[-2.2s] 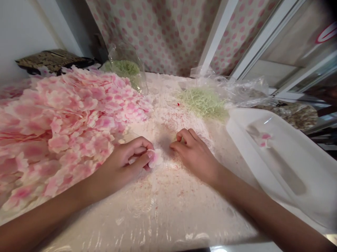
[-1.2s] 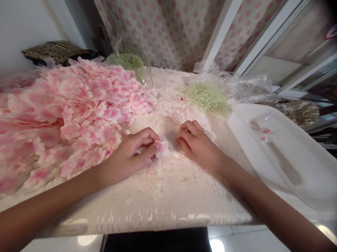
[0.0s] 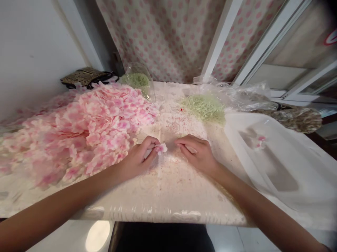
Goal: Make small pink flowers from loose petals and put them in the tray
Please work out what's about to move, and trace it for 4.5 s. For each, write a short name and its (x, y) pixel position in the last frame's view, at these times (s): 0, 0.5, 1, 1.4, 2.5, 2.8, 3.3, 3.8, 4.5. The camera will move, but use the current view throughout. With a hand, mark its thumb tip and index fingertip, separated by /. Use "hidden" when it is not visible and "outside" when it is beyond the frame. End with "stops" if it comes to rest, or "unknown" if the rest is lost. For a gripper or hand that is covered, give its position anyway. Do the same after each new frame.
pink fabric petal: (161, 148) (165, 157) (166, 160) (167, 159) (171, 155) (168, 165) (167, 162) (169, 166) (173, 163)
pink fabric petal: hidden hidden hidden hidden (147, 136) (163, 154) (164, 157) hidden hidden
left hand: (158, 150)/(159, 147) (165, 160)/(165, 159) (165, 162)/(166, 161) (164, 166)/(169, 164) (145, 136)/(141, 143) (162, 153)/(156, 161) (163, 157)/(159, 164) (151, 142)/(151, 153) (194, 114)/(195, 117)
right hand: (183, 144)/(176, 145) (170, 160)/(169, 164) (173, 163)/(173, 168) (173, 162)/(166, 163) (178, 152)/(168, 156) (173, 162)/(167, 165) (170, 162)/(168, 163) (175, 166)/(168, 168) (172, 162)/(171, 168)

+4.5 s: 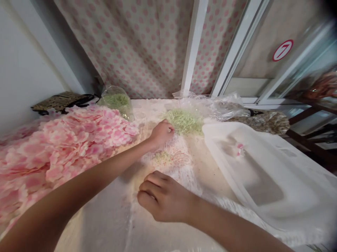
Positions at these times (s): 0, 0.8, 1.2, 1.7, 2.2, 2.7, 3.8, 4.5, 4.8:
pink fabric petal: (145, 195) (149, 190) (147, 197) (146, 200) (146, 187) (146, 186) hidden hidden hidden
left hand: (174, 132)/(175, 134) (141, 187)/(143, 191) (139, 195)/(142, 201) (138, 202)/(133, 214) (136, 191)/(144, 188) (137, 202)/(142, 199) (125, 159)/(131, 160) (122, 149)/(117, 160) (132, 167)/(123, 181)
right hand: (144, 193)/(145, 201) (152, 187)/(141, 194) (148, 196)/(141, 198) (147, 200)/(141, 204) (146, 189)/(145, 189) (145, 188)/(150, 185) (161, 165)/(160, 171) (160, 172)/(152, 175) (159, 177)/(153, 181)

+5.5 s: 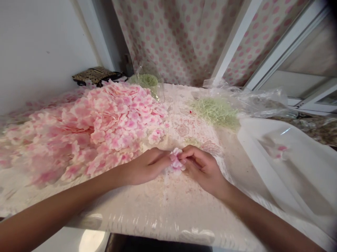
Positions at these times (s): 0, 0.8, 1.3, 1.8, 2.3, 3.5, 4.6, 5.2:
pink fabric petal: (176, 157) (179, 160) (180, 161) (182, 160) (183, 163) (181, 165) (187, 161) (188, 171)
left hand: (176, 160)/(172, 171) (177, 166)/(167, 177) (179, 170)/(168, 180) (178, 165)/(171, 177) (168, 158)/(180, 154) (176, 165)/(177, 158) (171, 156)/(175, 154) (179, 171)/(179, 174)
right hand: (182, 160)/(180, 161) (184, 164)/(184, 166) (184, 165)/(185, 167) (187, 158)/(183, 158) (183, 168)/(184, 166) (184, 167)/(183, 167) (186, 161)/(185, 159) (185, 171)/(184, 173)

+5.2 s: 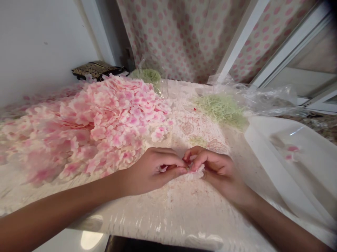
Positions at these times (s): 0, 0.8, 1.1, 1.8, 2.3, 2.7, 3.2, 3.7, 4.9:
pink fabric petal: (196, 171) (195, 160) (195, 156) hidden hidden hidden hidden hidden hidden
pink fabric petal: hidden hidden hidden (161, 130) (162, 132) (168, 137) (178, 156) (181, 164) (184, 168)
left hand: (186, 171)/(186, 175) (181, 164)/(194, 157) (181, 163)/(186, 161) (163, 149)/(166, 150) (158, 135)/(151, 142) (167, 140)/(158, 150) (175, 161)/(169, 169) (176, 166)/(169, 166) (180, 172)/(173, 170)
right hand: (193, 171)/(192, 174) (194, 160)/(199, 160) (195, 154)/(200, 155) (198, 147)/(192, 149) (201, 147)/(195, 147) (197, 149)/(190, 150) (186, 162)/(182, 164) (187, 164)/(187, 163) (188, 171)/(185, 174)

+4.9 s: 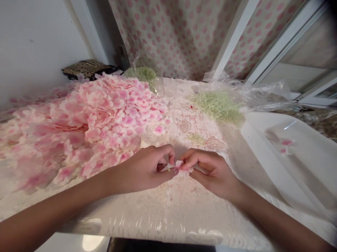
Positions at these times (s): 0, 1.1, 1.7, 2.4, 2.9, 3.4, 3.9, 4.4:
pink fabric petal: (182, 167) (181, 160) (181, 165) (188, 167) (188, 171) (190, 184) (186, 159) (185, 153)
left hand: (178, 171)/(171, 170) (182, 168)/(176, 165) (179, 166)/(173, 171) (177, 162)/(178, 167) (180, 171)/(180, 176) (182, 184)/(183, 189) (182, 154)/(176, 169) (183, 157)/(176, 167)
right hand: (186, 170)/(183, 173) (190, 168)/(186, 168) (189, 170)/(187, 170) (191, 166)/(189, 169) (190, 170)/(188, 174) (181, 187)/(192, 179) (184, 159)/(188, 157) (186, 155)/(189, 153)

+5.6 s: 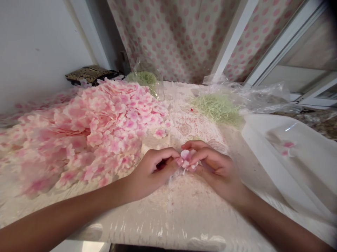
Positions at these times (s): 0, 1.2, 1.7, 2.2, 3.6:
pink fabric petal: (187, 160) (191, 165) (191, 166) (192, 168) (194, 180)
left hand: (181, 160)/(179, 170) (182, 169)/(183, 169) (181, 168)/(182, 168) (181, 168)/(181, 169) (183, 176)/(182, 186)
right hand: (189, 166)/(189, 167) (194, 168)/(194, 158) (196, 170)/(191, 169) (198, 169)/(189, 169) (194, 176)/(189, 183)

